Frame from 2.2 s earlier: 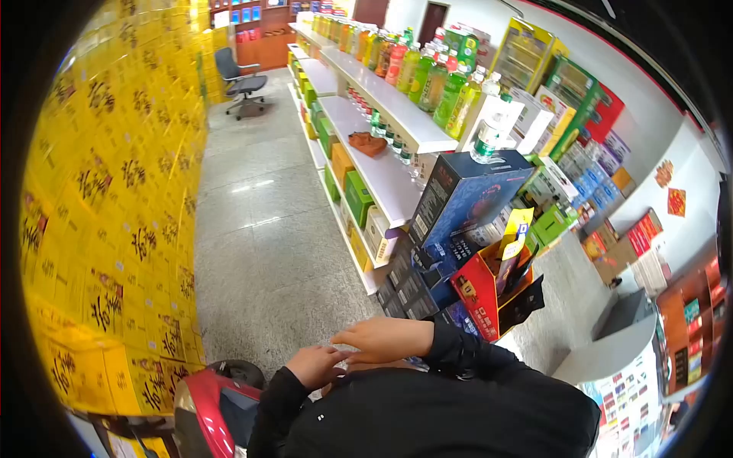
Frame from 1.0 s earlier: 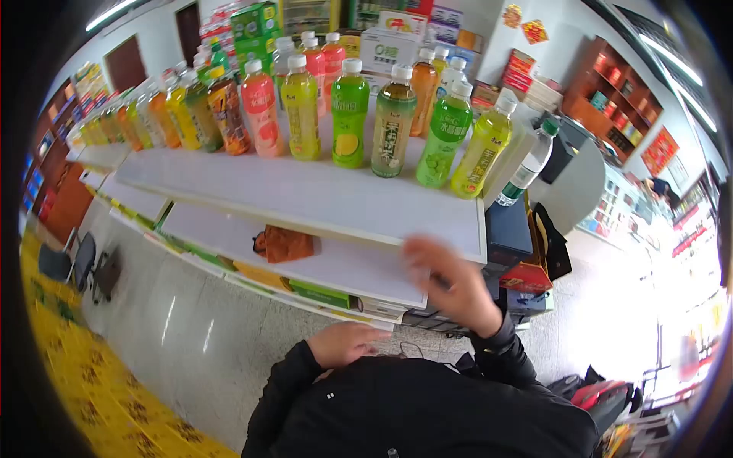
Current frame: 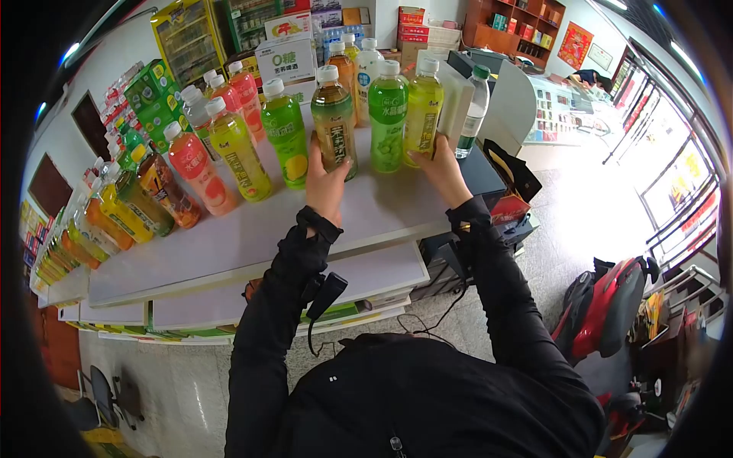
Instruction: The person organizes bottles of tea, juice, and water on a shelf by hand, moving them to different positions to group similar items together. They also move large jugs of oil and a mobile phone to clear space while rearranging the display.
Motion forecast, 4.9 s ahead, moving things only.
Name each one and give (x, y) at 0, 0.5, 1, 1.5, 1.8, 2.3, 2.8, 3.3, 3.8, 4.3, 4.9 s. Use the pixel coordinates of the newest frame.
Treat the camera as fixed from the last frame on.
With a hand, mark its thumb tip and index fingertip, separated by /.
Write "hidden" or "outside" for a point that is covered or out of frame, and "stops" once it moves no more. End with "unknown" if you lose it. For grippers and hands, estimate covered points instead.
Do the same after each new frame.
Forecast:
yellow-green pomelo drink bottle: (423, 114) (429, 113) (432, 112) (458, 99) (458, 99) (458, 99) (458, 99) hidden hidden hidden hidden
bright green lemon drink bottle: (286, 135) (286, 135) (305, 147) (384, 149) (389, 145) (417, 134) (416, 141) stops
yellow-green pomelo drink bottle: (239, 153) (239, 153) (239, 153) (239, 153) (235, 151) (367, 142) (376, 149) stops
pink peach drink bottle: (200, 172) (200, 172) (200, 172) (200, 172) (200, 172) (200, 172) (200, 172) (200, 172) (203, 170) (196, 173) (152, 183)
iced tea bottle with yellow cap: (167, 189) (167, 189) (167, 189) (167, 189) (167, 189) (167, 189) (167, 189) (167, 189) (167, 189) (149, 157) (160, 190)
green-label jasmine tea bottle: (143, 202) (143, 202) (143, 202) (143, 202) (143, 202) (143, 202) (143, 202) (139, 199) (142, 221) (167, 203) (166, 205)
left hand: (351, 160)/(324, 131) (331, 149)/(285, 123) (331, 168)/(305, 140) (276, 161)/(227, 146) (259, 163)/(228, 147) (395, 182)/(367, 150) (311, 187)/(274, 168) (159, 207)/(132, 201) (164, 242)/(148, 223) (194, 229)/(161, 211) (108, 269)/(94, 263)
right hand: (410, 152)/(430, 133) (416, 157)/(433, 138) (418, 157)/(436, 131) (394, 177)/(405, 143) (384, 188)/(406, 155) (404, 171)/(431, 147) (421, 168)/(442, 145) (232, 220)/(230, 167) (198, 203)/(211, 164) (196, 221)/(203, 178) (190, 201)/(176, 173)

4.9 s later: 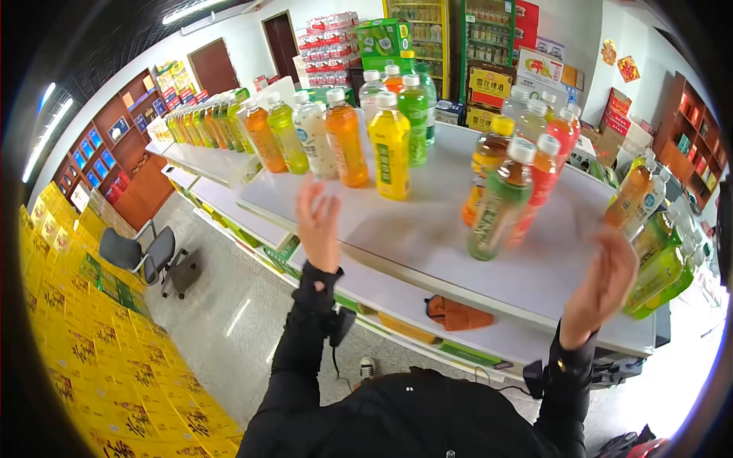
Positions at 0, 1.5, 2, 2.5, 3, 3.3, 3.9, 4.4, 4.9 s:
pink peach drink bottle: (538, 185) (538, 185) (538, 185) (538, 185) (538, 185) (538, 185) (538, 185) (538, 185) (557, 171)
iced tea bottle with yellow cap: (486, 169) (486, 169) (486, 169) (486, 169) (486, 169) (486, 169) (486, 169) (486, 169) (505, 164)
green-label jasmine tea bottle: (500, 203) (500, 203) (500, 203) (500, 203) (500, 203) (500, 203) (500, 203) (500, 203) (523, 201)
yellow pear drink bottle: (391, 149) (313, 159) (327, 161) (333, 163) (365, 171) (389, 170) (389, 167) (377, 168) (377, 168)
orange drink bottle: (347, 141) (347, 141) (350, 135) (357, 140) (376, 115) (386, 117) (401, 105) (397, 132) (397, 132)
white drink bottle: (315, 137) (315, 137) (312, 108) (332, 104) (360, 100) (374, 100) (381, 107) (377, 99) (377, 99)
yellow-green pomelo drink bottle: (287, 136) (287, 136) (288, 115) (310, 108) (345, 111) (355, 108) (363, 107) (360, 114) (360, 114)
orange drink bottle: (265, 139) (295, 155) (303, 158) (307, 161) (335, 166) (355, 167) (355, 167) (340, 166) (340, 166)
left hand: (336, 200)/(311, 177) (292, 179)/(284, 155) (280, 132)/(305, 128) (298, 136)/(321, 136) (337, 143)/(354, 145) (338, 135)/(372, 143) (348, 138)/(372, 144) (328, 213)/(313, 168) (498, 213)/(502, 172)
right hand: (589, 249)/(606, 221) (314, 200)/(336, 174) (315, 183)/(367, 138) (326, 192)/(365, 137) (338, 197)/(380, 144) (360, 196)/(399, 148) (362, 193)/(400, 151) (455, 233)/(509, 216) (485, 215)/(557, 190)

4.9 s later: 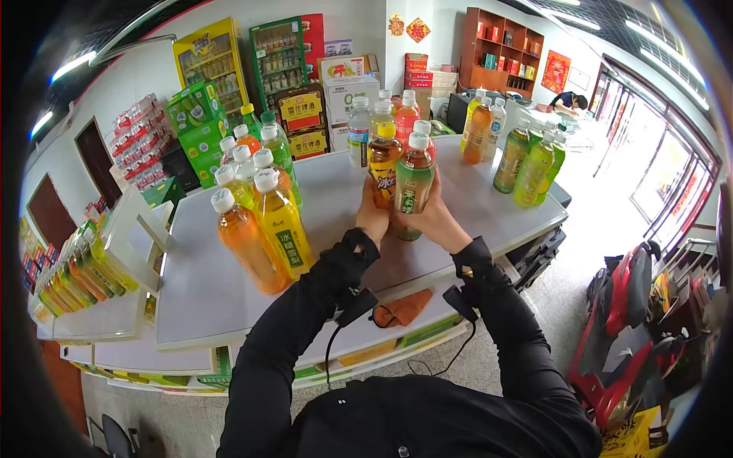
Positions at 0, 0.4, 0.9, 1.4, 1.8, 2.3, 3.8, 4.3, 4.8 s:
jasmine tea bottle with tan label: (512, 158) (512, 158) (512, 158) (512, 158) (512, 158) (507, 152) (484, 150) stops
bright green lemon drink bottle: (552, 166) (552, 166) (552, 166) (552, 166) (551, 166) (548, 164) (521, 155) stops
yellow-green pomelo drink bottle: (534, 171) (534, 171) (534, 171) (534, 171) (534, 171) (529, 168) (508, 159) stops
pink peach drink bottle: (429, 149) (423, 133) (422, 134) (421, 146) (421, 146) (421, 146) (421, 146) hidden hidden
iced tea bottle with yellow cap: (384, 166) (384, 151) (383, 152) (383, 138) (383, 138) (383, 138) (383, 138) hidden hidden
green-label jasmine tea bottle: (412, 185) (409, 164) stops
left hand: (394, 207)/(376, 174) (383, 184)/(371, 160) (384, 191)/(369, 164) (370, 197)/(352, 174) (507, 196)/(476, 154) (537, 196)/(505, 156) (672, 280)/(683, 272) unknown
right hand: (394, 214)/(435, 163) (391, 189)/(428, 148) (397, 218)/(423, 175) (518, 213)/(535, 198) (547, 189)/(555, 168) (540, 191)/(540, 155) (531, 250)/(526, 243) (486, 377)/(474, 378) outside

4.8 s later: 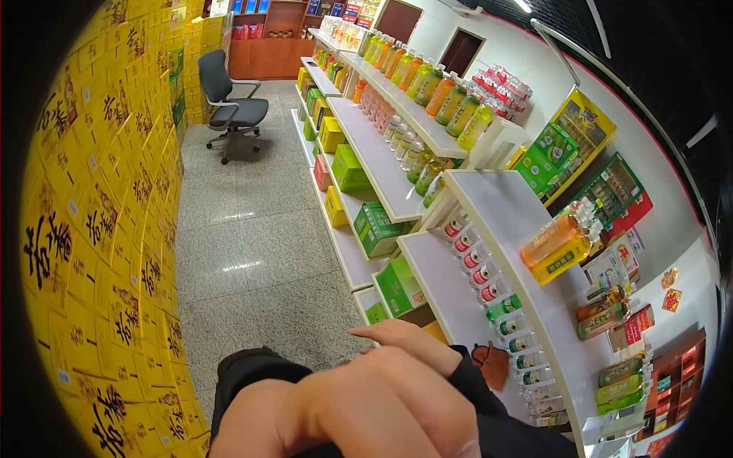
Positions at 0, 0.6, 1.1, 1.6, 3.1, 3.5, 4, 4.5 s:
yellow-green tea bottle: (476, 126) (476, 126) (476, 126) (476, 126) (448, 102) (426, 88) (422, 84) (416, 78)
green-label jasmine tea bottle: (463, 116) (463, 116) (463, 116) (463, 116) (444, 102) (421, 84) (402, 72) (397, 72)
right hand: (366, 351)/(355, 329) (306, 187)/(305, 178) (359, 123)/(363, 113) (475, 91)/(493, 90) (434, 111)/(447, 113) (411, 96)/(427, 97) (405, 93)/(420, 97) (415, 87)/(432, 87)

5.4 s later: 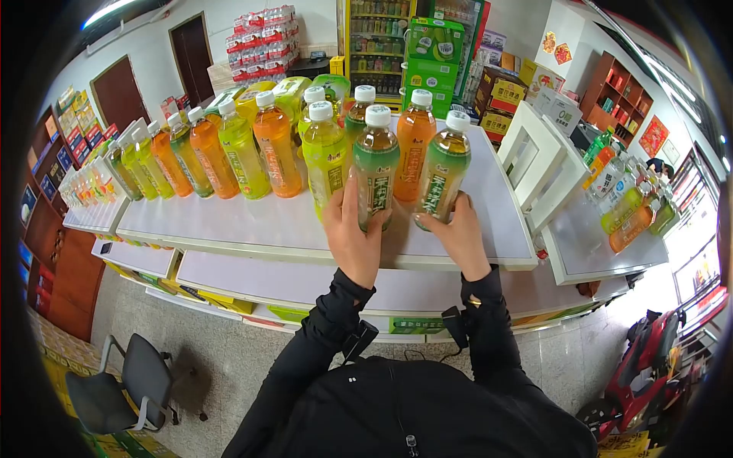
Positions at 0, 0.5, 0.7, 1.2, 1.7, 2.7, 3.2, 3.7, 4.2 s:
green-label jasmine tea bottle: (442, 172) (409, 169) stops
orange tea bottle: (413, 144) (413, 144) (413, 144) (406, 119) (395, 231) (189, 185) (198, 179) (209, 176) (215, 173)
orange tea bottle: (278, 147) (278, 147) (278, 147) (253, 155) (177, 195) (189, 180) stops
orange tea bottle: (171, 161) (171, 161) (171, 161) (171, 161) (171, 161) (165, 154) (167, 189) stops
green-label jasmine tea bottle: (191, 157) (191, 157) (191, 157) (191, 157) (191, 157) (191, 157) (191, 157) (184, 133) (165, 143)
left hand: (384, 216)/(346, 174) (355, 212)/(316, 175) (279, 185)/(249, 159) (289, 176)/(252, 141) (213, 215)/(175, 186) (183, 171)/(156, 155) (180, 212)/(165, 185) (172, 168)/(175, 147) (177, 174)/(167, 153)
right hand: (418, 216)/(447, 196) (415, 218)/(420, 190) (438, 175)/(436, 152) (421, 174)/(421, 160) (418, 251)/(428, 226) (217, 216)/(240, 185) (213, 216)/(239, 187) (213, 216)/(243, 186) (215, 217)/(244, 193)

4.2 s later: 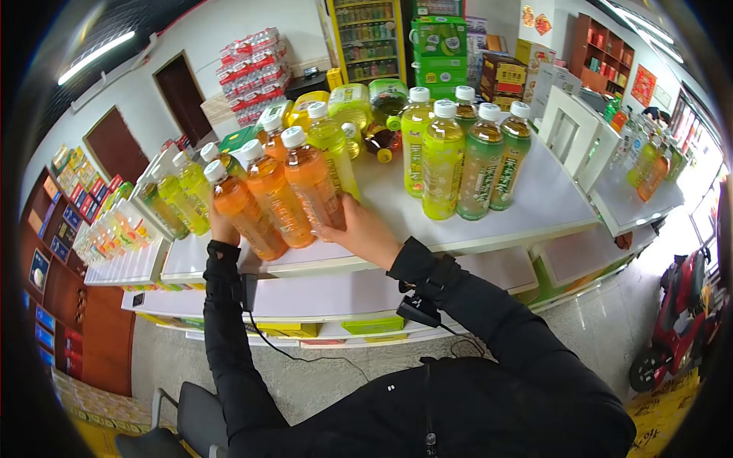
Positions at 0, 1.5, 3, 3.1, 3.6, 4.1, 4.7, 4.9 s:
yellow-green tea bottle: (442, 163) (445, 162) (166, 264) (164, 252) (176, 219) (163, 219) stops
green-label jasmine tea bottle: (510, 158) (511, 172) (512, 181) stops
green-label jasmine tea bottle: (223, 163) (507, 115) stops
yellow-green tea bottle: (333, 149) (333, 149) (333, 149) (333, 149) (344, 119) (333, 228) (189, 220) (194, 214)
left hand: (242, 197)/(222, 176) (460, 200)/(423, 156) (188, 270)/(144, 264) (181, 258)/(145, 249) (196, 226)/(165, 213) (262, 295)/(198, 250) (217, 225)/(170, 215) (221, 215)/(179, 208)
right hand: (317, 233)/(340, 203) (499, 186)/(534, 155) (355, 185)/(367, 145) (336, 174)/(348, 140) (345, 180)/(347, 164) (304, 268)/(313, 240) (412, 178)/(452, 156) (404, 179)/(442, 157)

